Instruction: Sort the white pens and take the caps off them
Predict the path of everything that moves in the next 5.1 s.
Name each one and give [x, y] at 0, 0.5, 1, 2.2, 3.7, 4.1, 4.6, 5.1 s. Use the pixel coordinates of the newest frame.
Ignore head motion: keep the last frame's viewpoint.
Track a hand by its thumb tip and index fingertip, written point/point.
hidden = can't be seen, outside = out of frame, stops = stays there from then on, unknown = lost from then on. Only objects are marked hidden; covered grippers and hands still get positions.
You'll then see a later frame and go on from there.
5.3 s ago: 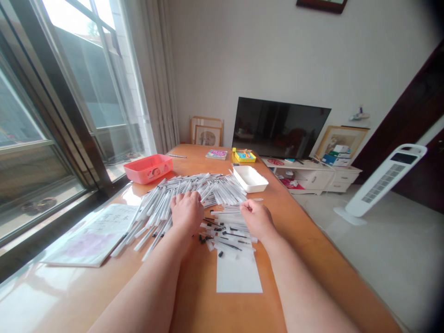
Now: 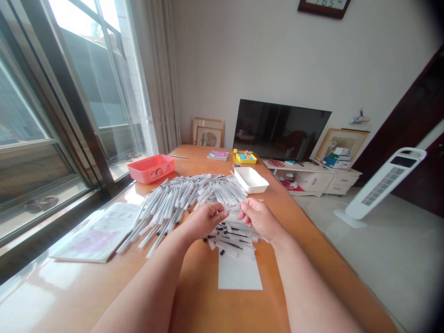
white translucent pen: [234, 210] [232, 206] [226, 213] [224, 211] [223, 212] [229, 215] [228, 207] [232, 199]
left hand: [228, 214]/[219, 221] [223, 203]/[221, 209] [222, 198]/[223, 201] [219, 195]/[220, 198] [216, 193]/[214, 199] [209, 190]/[206, 196] [221, 199]/[218, 201] [216, 206]/[213, 202]
right hand: [242, 204]/[241, 211] [240, 210]/[236, 210] [225, 210]/[221, 222] [221, 214]/[224, 226] [220, 217]/[225, 226] [228, 217]/[232, 223] [229, 210]/[229, 210] [250, 197]/[251, 198]

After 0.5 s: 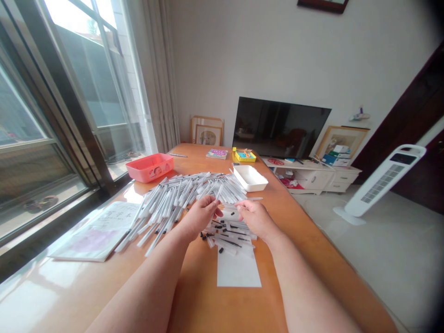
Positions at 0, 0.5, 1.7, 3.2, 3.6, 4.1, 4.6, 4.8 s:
white translucent pen: [231, 204] [224, 211] [222, 209] [221, 210] [228, 213] [227, 205] [231, 197] [238, 203]
left hand: [222, 201]/[220, 207] [220, 196]/[222, 199] [218, 193]/[219, 196] [215, 191]/[213, 198] [207, 188]/[205, 195] [220, 197]/[216, 199] [215, 204]/[212, 200] [220, 208]/[219, 203]
right hand: [239, 208]/[235, 208] [224, 208]/[220, 220] [219, 212]/[223, 224] [218, 215]/[224, 224] [227, 215]/[231, 221] [227, 208]/[228, 208] [249, 195]/[249, 196] [248, 195]/[251, 196]

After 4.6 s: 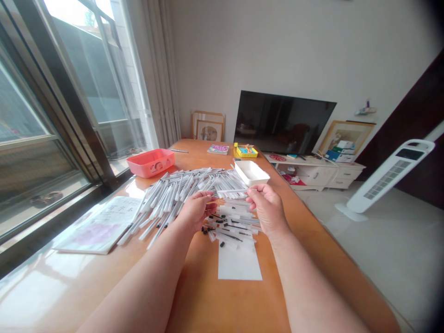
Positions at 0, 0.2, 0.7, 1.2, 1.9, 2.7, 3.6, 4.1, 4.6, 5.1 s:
white translucent pen: [232, 191] [239, 198] [254, 195] [241, 199] hidden hidden hidden hidden hidden hidden
white translucent pen: hidden hidden hidden hidden hidden hidden [247, 194] [247, 195] [247, 194] [261, 190]
left hand: [216, 198]/[213, 195] [221, 202]/[220, 197] [222, 210]/[225, 204] [218, 201]/[221, 195] [197, 200]/[203, 198] [196, 198]/[199, 193] [233, 205]/[231, 209] [234, 200]/[234, 214] [235, 201]/[232, 212] [223, 194]/[223, 206]
right hand: [250, 189]/[251, 191] [249, 189]/[252, 191] [274, 181]/[274, 185] [254, 195]/[256, 195] [240, 219]/[236, 218] [244, 208]/[245, 211] [246, 187]/[244, 197] [247, 187]/[245, 195] [248, 186]/[245, 194] [259, 183]/[256, 190]

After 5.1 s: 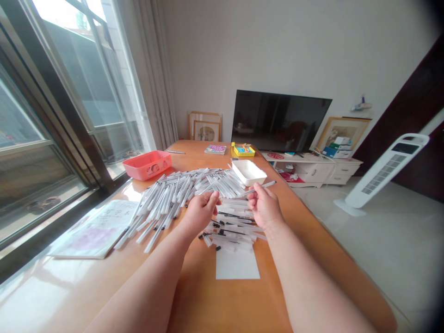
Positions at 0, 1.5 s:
white translucent pen: [257, 189] [220, 200]
left hand: [219, 195]/[220, 207] [209, 187]/[206, 195]
right hand: [255, 182]/[252, 189] [223, 207]/[225, 211]

